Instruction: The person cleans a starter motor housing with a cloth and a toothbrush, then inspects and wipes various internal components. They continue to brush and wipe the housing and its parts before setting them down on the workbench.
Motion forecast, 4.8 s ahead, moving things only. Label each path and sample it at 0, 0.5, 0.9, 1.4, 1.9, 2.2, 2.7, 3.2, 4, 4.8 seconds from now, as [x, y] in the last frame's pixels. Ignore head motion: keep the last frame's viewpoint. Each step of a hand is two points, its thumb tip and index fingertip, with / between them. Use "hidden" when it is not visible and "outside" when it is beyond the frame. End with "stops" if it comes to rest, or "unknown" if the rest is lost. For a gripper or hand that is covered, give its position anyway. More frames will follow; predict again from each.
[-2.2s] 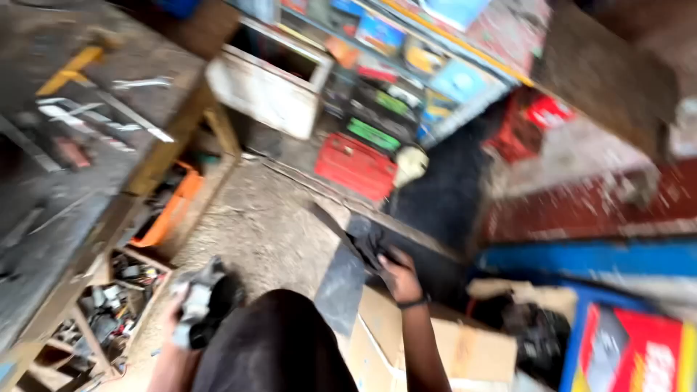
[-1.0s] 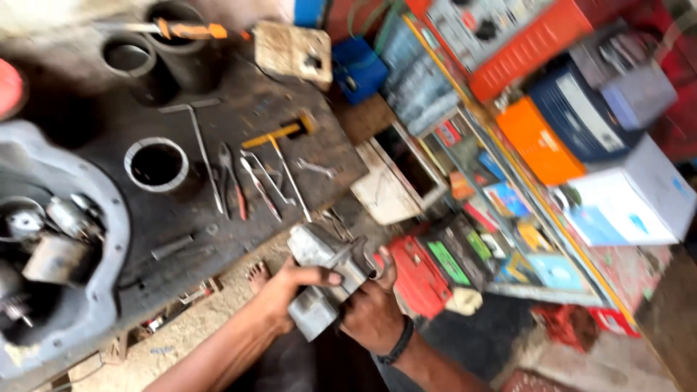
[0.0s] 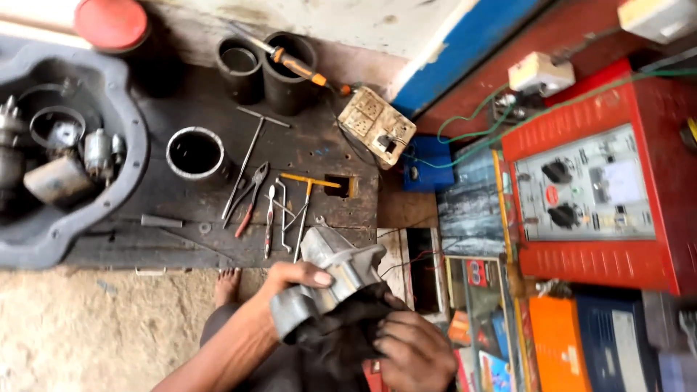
grey metal starter motor housing: [329, 278] [335, 279] [339, 274] [335, 264] [347, 262] [352, 260] [367, 266] [388, 289] [362, 291] [343, 287]
dark cleaning cloth: [348, 330] [393, 303] [392, 309] [350, 288] [350, 289] [366, 279] hidden hidden hidden hidden
left hand: [323, 275]/[361, 270] [317, 275]/[344, 267] [327, 265]/[351, 258] [339, 256]/[344, 256] [350, 259]/[350, 249] [361, 259]/[359, 246] [381, 260]/[376, 248] [406, 292]/[394, 274] [374, 292]/[376, 278] [362, 280]/[355, 279]
right hand: [374, 349]/[379, 334] [407, 305]/[405, 299] [427, 311]/[421, 296] [347, 281]/[345, 272] [352, 272]/[344, 276] [356, 268]/[357, 259] [375, 262]/[377, 254] [383, 279]/[374, 274] [346, 284]/[334, 281] [353, 281]/[393, 272]

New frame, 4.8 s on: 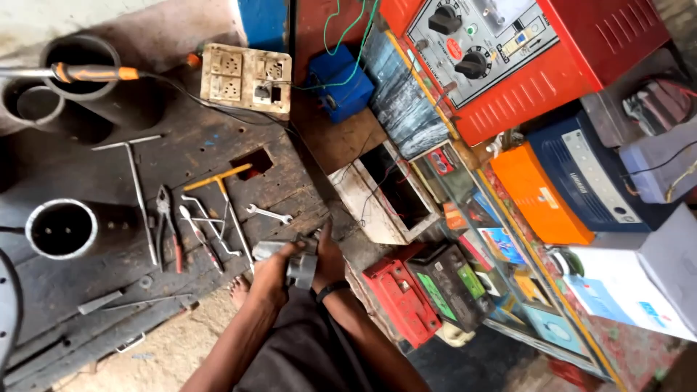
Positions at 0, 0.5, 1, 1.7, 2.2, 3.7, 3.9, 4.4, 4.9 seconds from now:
grey metal starter motor housing: [290, 264] [281, 272] [245, 277] [232, 272] [240, 279] [295, 254] [283, 241] [291, 232] [298, 233]
dark cleaning cloth: hidden hidden [333, 267] [356, 278] [395, 310] [336, 292] [333, 286] [305, 275] [319, 284]
left hand: [302, 247]/[299, 248] [285, 255]/[289, 254] [227, 254]/[244, 252] [213, 255]/[233, 249] [224, 258]/[243, 249] [255, 303]/[237, 294] [293, 265]/[262, 217] [295, 243]/[301, 208] [304, 230]/[307, 196]
right hand: [305, 248]/[337, 216] [307, 259]/[328, 219] [334, 250]/[388, 194] [328, 283]/[376, 194] [471, 255]/[450, 206] [324, 264]/[317, 251] [320, 254]/[310, 246] [295, 237]/[287, 239] [309, 260]/[311, 256]

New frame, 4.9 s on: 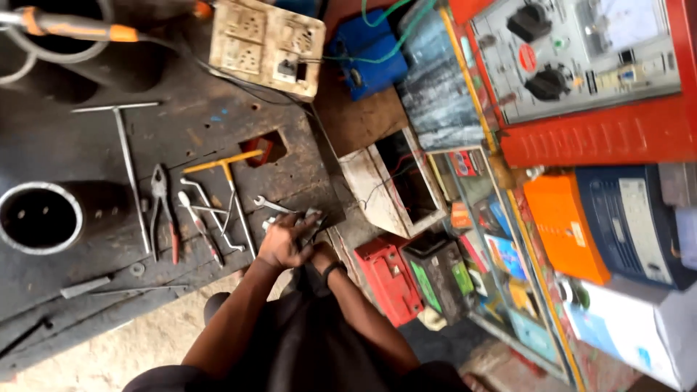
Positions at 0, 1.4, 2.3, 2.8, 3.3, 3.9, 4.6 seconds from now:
grey metal starter motor housing: [298, 231] [293, 226] [325, 279] [317, 323] [309, 321] [303, 326] [294, 375]
dark cleaning cloth: [310, 278] hidden [364, 282] [430, 350] [400, 275] [377, 303] [381, 383]
left hand: [311, 243]/[320, 208] [336, 220]/[329, 200] [315, 245]/[323, 229] [324, 301]/[320, 267] [312, 289]/[313, 268] [307, 295]/[314, 269] [303, 344]/[310, 311]
right hand: [303, 251]/[306, 247] [322, 215]/[324, 210] [370, 284]/[368, 263] [433, 335]/[469, 328] [415, 286]/[414, 269] [424, 301]/[402, 261] outside/[372, 373]

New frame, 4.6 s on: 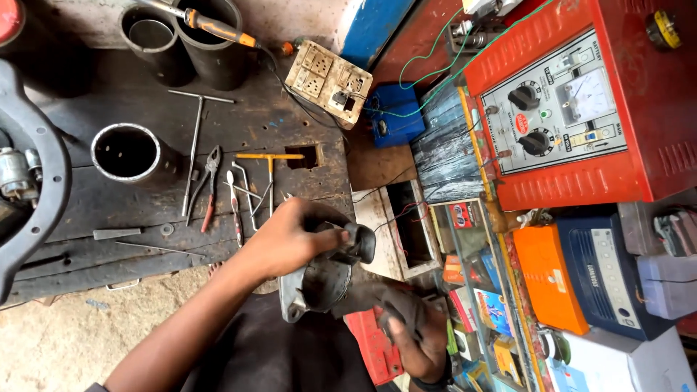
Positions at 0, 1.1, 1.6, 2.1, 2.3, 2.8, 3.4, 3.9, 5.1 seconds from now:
grey metal starter motor housing: [325, 272] [328, 261] [340, 255] [330, 257] [326, 248] [316, 241] [321, 240] [293, 249] [290, 320]
dark cleaning cloth: [390, 305] [362, 320] [331, 330] [317, 312] [313, 300] [304, 288] [302, 280] [288, 276] [303, 307]
left hand: [342, 239]/[345, 230] [336, 250]/[342, 217] [339, 269]/[349, 230] [321, 273]/[342, 237] [317, 265]/[336, 228] [300, 245]/[320, 213] [311, 242]/[328, 215] [274, 236]/[286, 215] [299, 276]/[325, 270]
right hand: [395, 317]/[384, 295] [363, 342]/[363, 326] [360, 318]/[326, 298] [373, 314]/[360, 317] [364, 336]/[330, 288] [353, 297]/[337, 307] [347, 276]/[340, 296] [281, 308]/[284, 300] [311, 324]/[300, 299]

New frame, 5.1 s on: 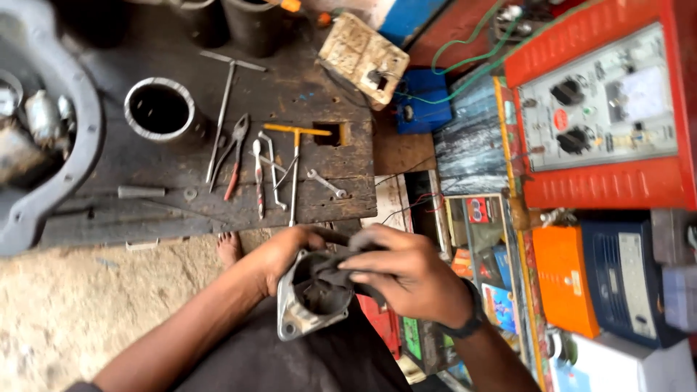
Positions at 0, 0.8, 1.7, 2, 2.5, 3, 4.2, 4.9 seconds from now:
grey metal starter motor housing: [313, 289] [323, 302] [329, 303] [333, 307] [335, 311] [334, 304] [327, 325] [350, 302]
dark cleaning cloth: [340, 274] [329, 288] [341, 289] [345, 288] [352, 293] [349, 284] hidden hidden
left hand: [325, 247]/[349, 244] [329, 258]/[341, 264] [332, 258]/[346, 255] [334, 259]/[341, 256] [337, 263]/[342, 259] [329, 263]/[332, 255] [376, 275]/[380, 280] [345, 289]/[349, 268]
right hand: [347, 291]/[338, 266] [342, 281]/[339, 260] [349, 289]/[345, 271] [353, 290]/[359, 272] [357, 283]/[367, 259] [369, 275]/[367, 260] [351, 338]/[350, 328] [366, 325]/[363, 316]

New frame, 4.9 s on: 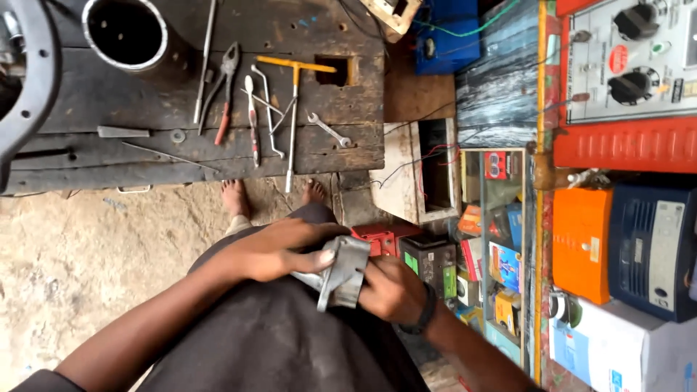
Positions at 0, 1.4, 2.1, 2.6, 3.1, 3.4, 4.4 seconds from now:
grey metal starter motor housing: [338, 272] [411, 280] [381, 229] [380, 268] [375, 224] [363, 169] [356, 155]
dark cleaning cloth: hidden hidden [402, 307] [384, 285] [361, 256] [343, 235] [339, 231]
left hand: [331, 261]/[340, 233] [338, 344]/[421, 219] [371, 305]/[382, 169] [356, 287]/[358, 207] [365, 252]/[356, 172] [354, 199]/[342, 130] [352, 172]/[329, 112]
right hand: [355, 296]/[352, 286] [440, 278]/[421, 247] [440, 333]/[445, 302] unknown

